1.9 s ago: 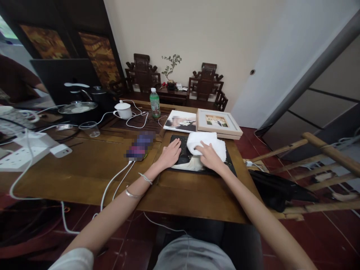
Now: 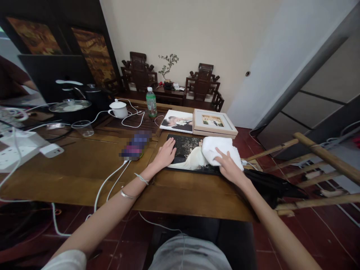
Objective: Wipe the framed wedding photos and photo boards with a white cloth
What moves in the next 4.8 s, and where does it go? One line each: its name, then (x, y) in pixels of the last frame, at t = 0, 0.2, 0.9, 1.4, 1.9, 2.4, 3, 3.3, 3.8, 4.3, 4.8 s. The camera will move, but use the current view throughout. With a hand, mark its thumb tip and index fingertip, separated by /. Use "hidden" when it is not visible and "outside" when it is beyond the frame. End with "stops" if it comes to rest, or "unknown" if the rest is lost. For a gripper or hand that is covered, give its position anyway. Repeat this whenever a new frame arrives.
white cloth: (221, 151) (223, 169) (216, 142) (224, 171) (210, 138) (220, 172) (204, 138) (204, 143) (200, 157) (195, 137) (199, 163)
right hand: (225, 168)/(212, 161) (233, 192)/(218, 192) (221, 150)/(211, 149) (235, 192)/(220, 191) (214, 147)/(203, 145) (232, 195)/(216, 194) (207, 146)/(196, 145) (206, 151)/(195, 150) (204, 172)/(188, 170) (194, 145)/(183, 142) (205, 180)/(188, 179)

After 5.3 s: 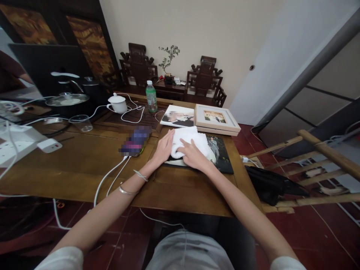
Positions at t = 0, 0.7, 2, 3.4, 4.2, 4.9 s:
white cloth: (191, 143) (213, 142) (223, 167) (220, 148) (222, 167) (218, 141)
left hand: (172, 135)/(176, 131) (177, 146)/(180, 139) (177, 146)/(179, 138) stops
right hand: (188, 156)/(176, 153) (211, 152)/(201, 146) (233, 189)/(217, 188) (227, 164)/(216, 164) (233, 188)/(219, 187) (223, 153)/(212, 151)

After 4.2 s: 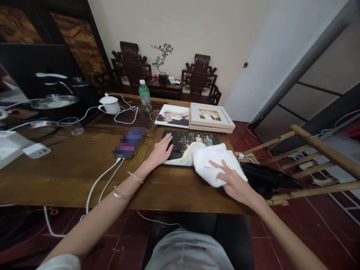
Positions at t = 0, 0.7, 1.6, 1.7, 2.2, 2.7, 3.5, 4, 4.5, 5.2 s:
white cloth: (218, 164) (213, 139) (202, 133) (202, 134) (210, 167) (196, 133) (198, 144) (185, 151) (201, 138) (208, 134)
left hand: (172, 145)/(175, 137) (172, 144)/(173, 137) (172, 144)/(173, 137) (172, 144)/(173, 137) (172, 144)/(174, 137) (172, 145)/(173, 137) (170, 144)/(173, 137) (167, 135)/(169, 129) (172, 144)/(175, 138) (172, 145)/(174, 137)
right hand: (229, 185)/(214, 185) (218, 150)/(207, 148) (205, 142)/(196, 143) (205, 144)/(195, 144) (222, 190)/(206, 189) (197, 142)/(187, 141) (199, 156)/(186, 152) (188, 168)/(174, 169) (201, 148)/(190, 144) (208, 140)/(199, 138)

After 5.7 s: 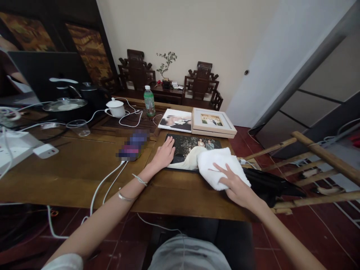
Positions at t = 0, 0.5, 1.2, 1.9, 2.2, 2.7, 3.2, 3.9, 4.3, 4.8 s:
white cloth: (222, 168) (215, 141) (217, 153) (218, 164) (214, 158) (210, 145) (218, 167) (202, 146) (206, 165) (197, 137)
right hand: (232, 189)/(218, 188) (219, 151)/(209, 148) (224, 167)/(212, 167) (229, 184)/(214, 182) (222, 174)/(208, 174) (213, 157)/(201, 154) (227, 187)/(213, 187) (204, 161)/(191, 156) (215, 183)/(197, 183) (196, 146)/(186, 142)

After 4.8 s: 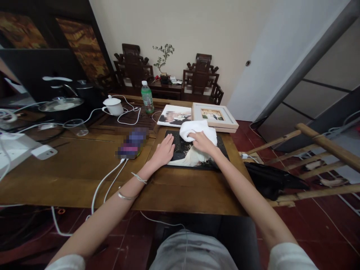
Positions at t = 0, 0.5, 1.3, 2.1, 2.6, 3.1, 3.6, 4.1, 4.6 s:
white cloth: (198, 133) (202, 164) (187, 153) (183, 133) (212, 136) (226, 166) (215, 137) (221, 165) (213, 136)
left hand: (174, 144)/(175, 137) (174, 145)/(175, 138) (169, 135)/(170, 129) (175, 144)/(176, 138) stops
right hand: (197, 142)/(186, 139) (212, 186)/(194, 186) (192, 170)/(178, 171) (179, 135)/(170, 132) (214, 144)/(205, 143) (236, 189)/(223, 187) (217, 146)/(208, 146) (231, 185)/(216, 184) (217, 145)/(208, 146)

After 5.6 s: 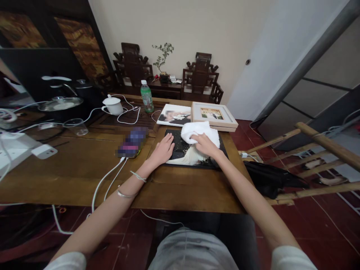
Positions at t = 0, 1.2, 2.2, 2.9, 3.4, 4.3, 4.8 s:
white cloth: (200, 134) (191, 132) (190, 131) (217, 141) (217, 155) (221, 161) (213, 137)
right hand: (200, 144)/(188, 141) (186, 142)/(176, 138) (187, 134)/(179, 132) (219, 154)/(208, 150) (226, 174)/(214, 174) (233, 182)/(219, 183) (219, 147)/(210, 148)

